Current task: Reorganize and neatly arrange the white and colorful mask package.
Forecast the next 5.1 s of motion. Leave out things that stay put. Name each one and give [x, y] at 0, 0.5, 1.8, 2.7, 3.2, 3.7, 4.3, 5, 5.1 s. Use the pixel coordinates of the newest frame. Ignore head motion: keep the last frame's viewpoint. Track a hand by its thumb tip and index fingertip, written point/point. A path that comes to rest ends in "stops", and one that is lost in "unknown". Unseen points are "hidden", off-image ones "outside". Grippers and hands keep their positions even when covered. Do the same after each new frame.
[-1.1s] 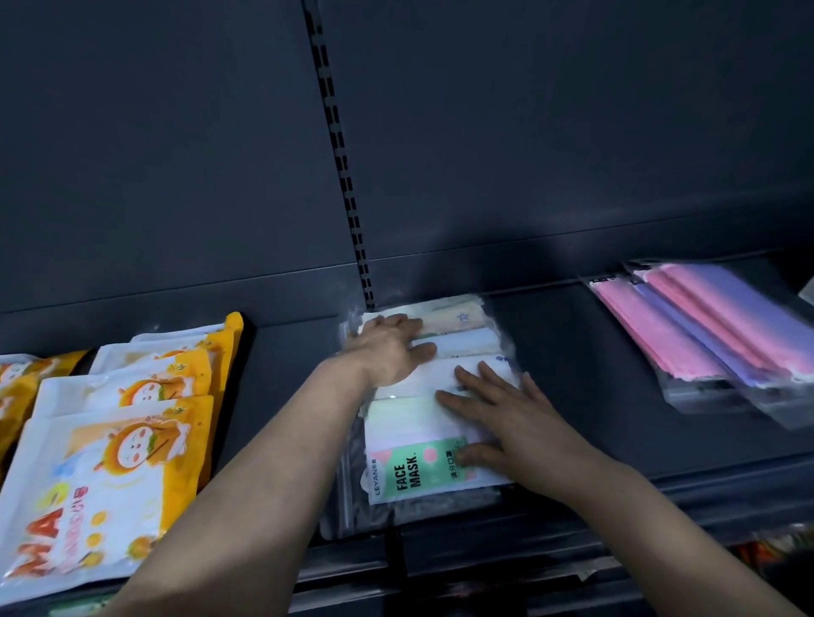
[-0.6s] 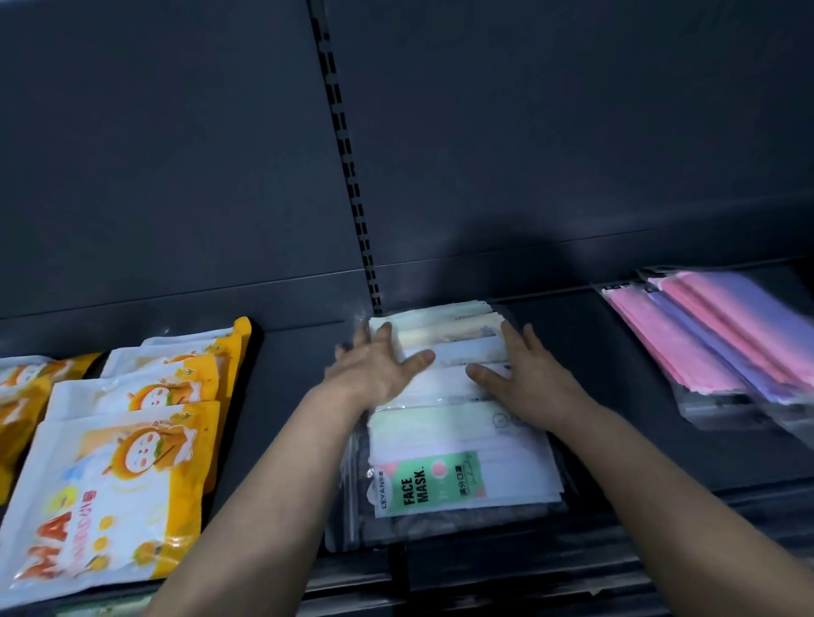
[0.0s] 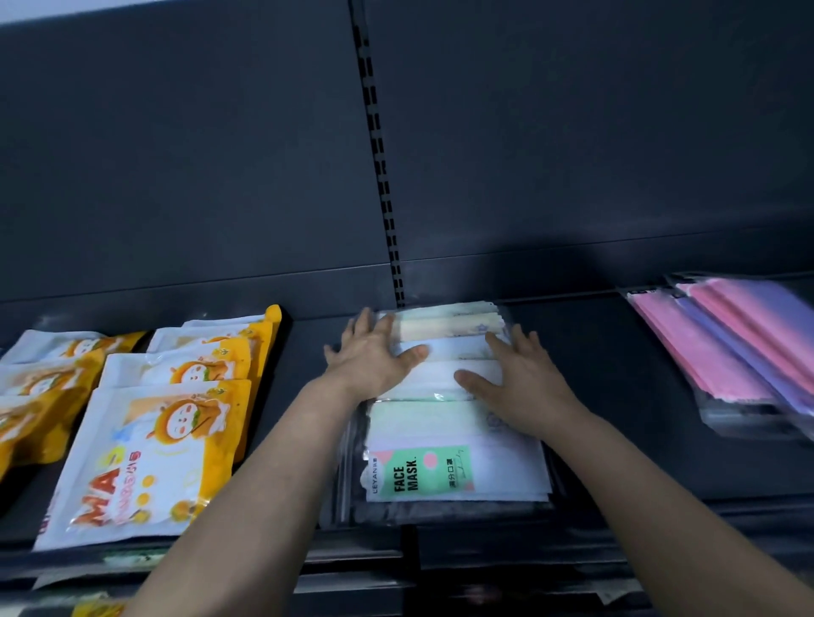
pink-blue mask pack: [687, 349] [687, 349] [713, 373] [641, 331] [640, 322] [642, 298] stops
purple-pink mask pack: [769, 329] [769, 329] [769, 329] outside outside [663, 358] [657, 353] [657, 353] [703, 328]
pink-green mask pack: hidden hidden hidden hidden hidden outside outside [759, 376] [744, 386]
left hand: [431, 345]/[394, 309] [427, 409]/[425, 354] [720, 374]/[705, 359] [604, 364]/[645, 324] [759, 274]/[698, 280] [625, 361]/[614, 319] [761, 324]/[749, 318] [696, 326]/[706, 314] [702, 353]/[690, 320]
right hand: [455, 371]/[485, 327] [458, 441]/[455, 374] [799, 385]/[792, 340] [775, 346]/[792, 292] outside [714, 406]/[682, 377] outside outside/[790, 373] [780, 426]/[748, 383]

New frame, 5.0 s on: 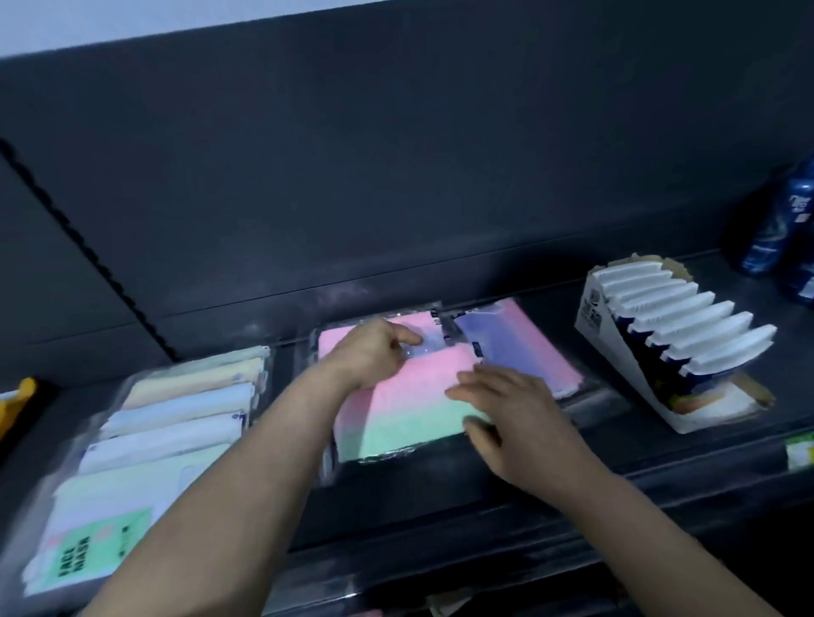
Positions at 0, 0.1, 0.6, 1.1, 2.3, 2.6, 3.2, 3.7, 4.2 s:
purple-pink mask pack: [422, 341] [408, 356] [371, 361] [379, 343] [386, 350] stops
pink-green mask pack: [407, 405] [398, 415] [390, 408] [402, 381] [405, 362] [397, 376] [393, 384] stops
purple-pink mask pack: [518, 347] [518, 347] [511, 350] [512, 351] [400, 427] [377, 449] [386, 451] [407, 454] [402, 457]
left hand: [399, 355]/[420, 342] [401, 382]/[405, 349] [370, 469]/[390, 381] [418, 427]/[404, 354] [379, 407]/[394, 372] [384, 404]/[387, 363] [389, 380]/[377, 349] [376, 359]/[334, 345] [381, 376]/[357, 363]
right hand: [472, 427]/[448, 394] [443, 445]/[431, 406] [492, 399]/[508, 374] [511, 399]/[504, 380] [412, 489]/[405, 435] [391, 465]/[382, 425] [389, 469]/[415, 377] [424, 375]/[467, 336] [397, 408]/[400, 362]

